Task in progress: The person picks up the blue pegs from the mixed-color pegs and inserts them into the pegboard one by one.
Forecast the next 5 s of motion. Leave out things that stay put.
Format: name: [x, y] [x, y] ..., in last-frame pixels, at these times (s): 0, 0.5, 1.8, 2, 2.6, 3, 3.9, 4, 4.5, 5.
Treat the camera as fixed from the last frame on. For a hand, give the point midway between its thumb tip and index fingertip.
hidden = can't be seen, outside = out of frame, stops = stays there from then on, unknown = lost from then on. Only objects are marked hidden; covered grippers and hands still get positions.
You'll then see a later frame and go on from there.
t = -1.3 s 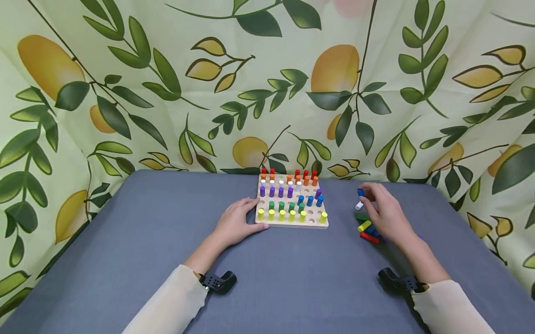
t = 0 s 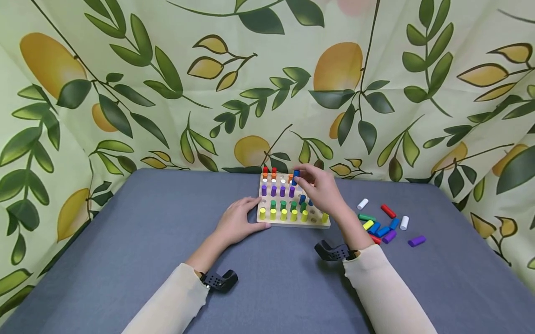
blue peg: [295, 177] [293, 191] [293, 198] stops
right hand: [296, 175] [295, 189] [293, 198] [293, 197] [323, 199] [364, 217] [377, 230] [377, 230] [374, 230] [380, 221]

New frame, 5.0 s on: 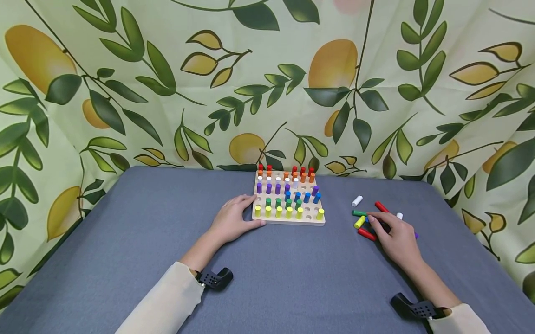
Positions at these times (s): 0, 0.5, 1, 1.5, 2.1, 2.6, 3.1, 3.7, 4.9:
blue peg: [369, 220] [372, 221] [374, 217] [369, 206] [329, 174] [292, 168] [287, 178] [279, 189] [279, 194]
right hand: [374, 218] [378, 216] [378, 216] [371, 205] [333, 171] [293, 165] [287, 175] [281, 186] [278, 193]

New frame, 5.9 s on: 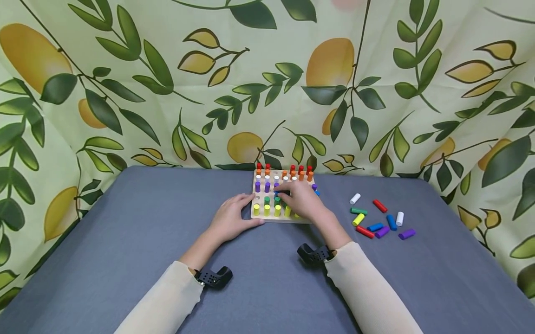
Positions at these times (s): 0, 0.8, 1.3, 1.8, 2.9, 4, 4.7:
right hand: [278, 194] [330, 195] [365, 215] [374, 224] [372, 228] [380, 220] [383, 235]

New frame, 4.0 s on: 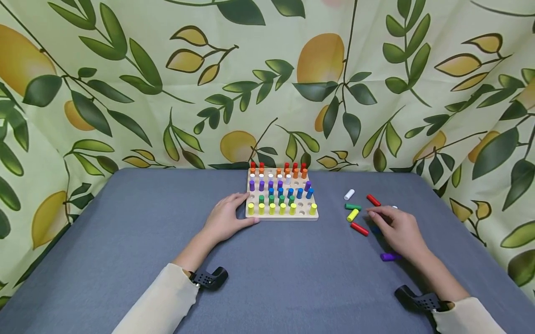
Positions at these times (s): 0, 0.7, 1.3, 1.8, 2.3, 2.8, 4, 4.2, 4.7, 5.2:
blue peg: hidden [376, 229] [374, 226] [364, 212] [327, 195] [291, 181] [261, 185] [261, 188] stops
right hand: [374, 215] [377, 230] [376, 228] [365, 216] [328, 196] [292, 181] [261, 183] [261, 187] [261, 190] [261, 191]

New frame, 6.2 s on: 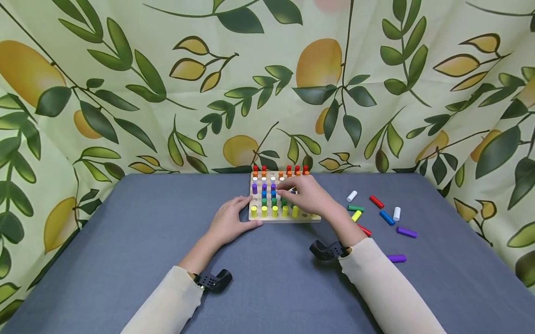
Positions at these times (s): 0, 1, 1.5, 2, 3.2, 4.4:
blue peg: [387, 217] hidden hidden [385, 217] [366, 202] [271, 179]
right hand: [279, 193] [358, 207] [377, 208] [384, 214] [367, 201] [271, 177]

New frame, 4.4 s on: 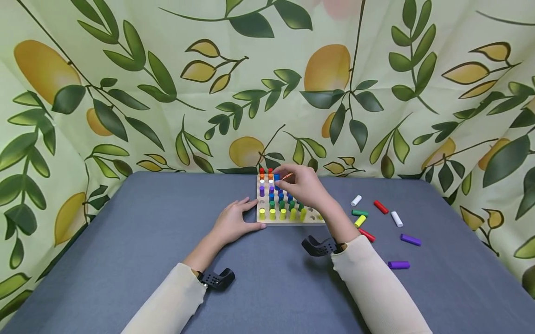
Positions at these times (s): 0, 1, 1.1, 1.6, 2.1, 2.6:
blue peg: [277, 181] [263, 191] [263, 193] [261, 198] [261, 199] hidden
right hand: [277, 179] [262, 188] [262, 189] [260, 195] [261, 195] unknown

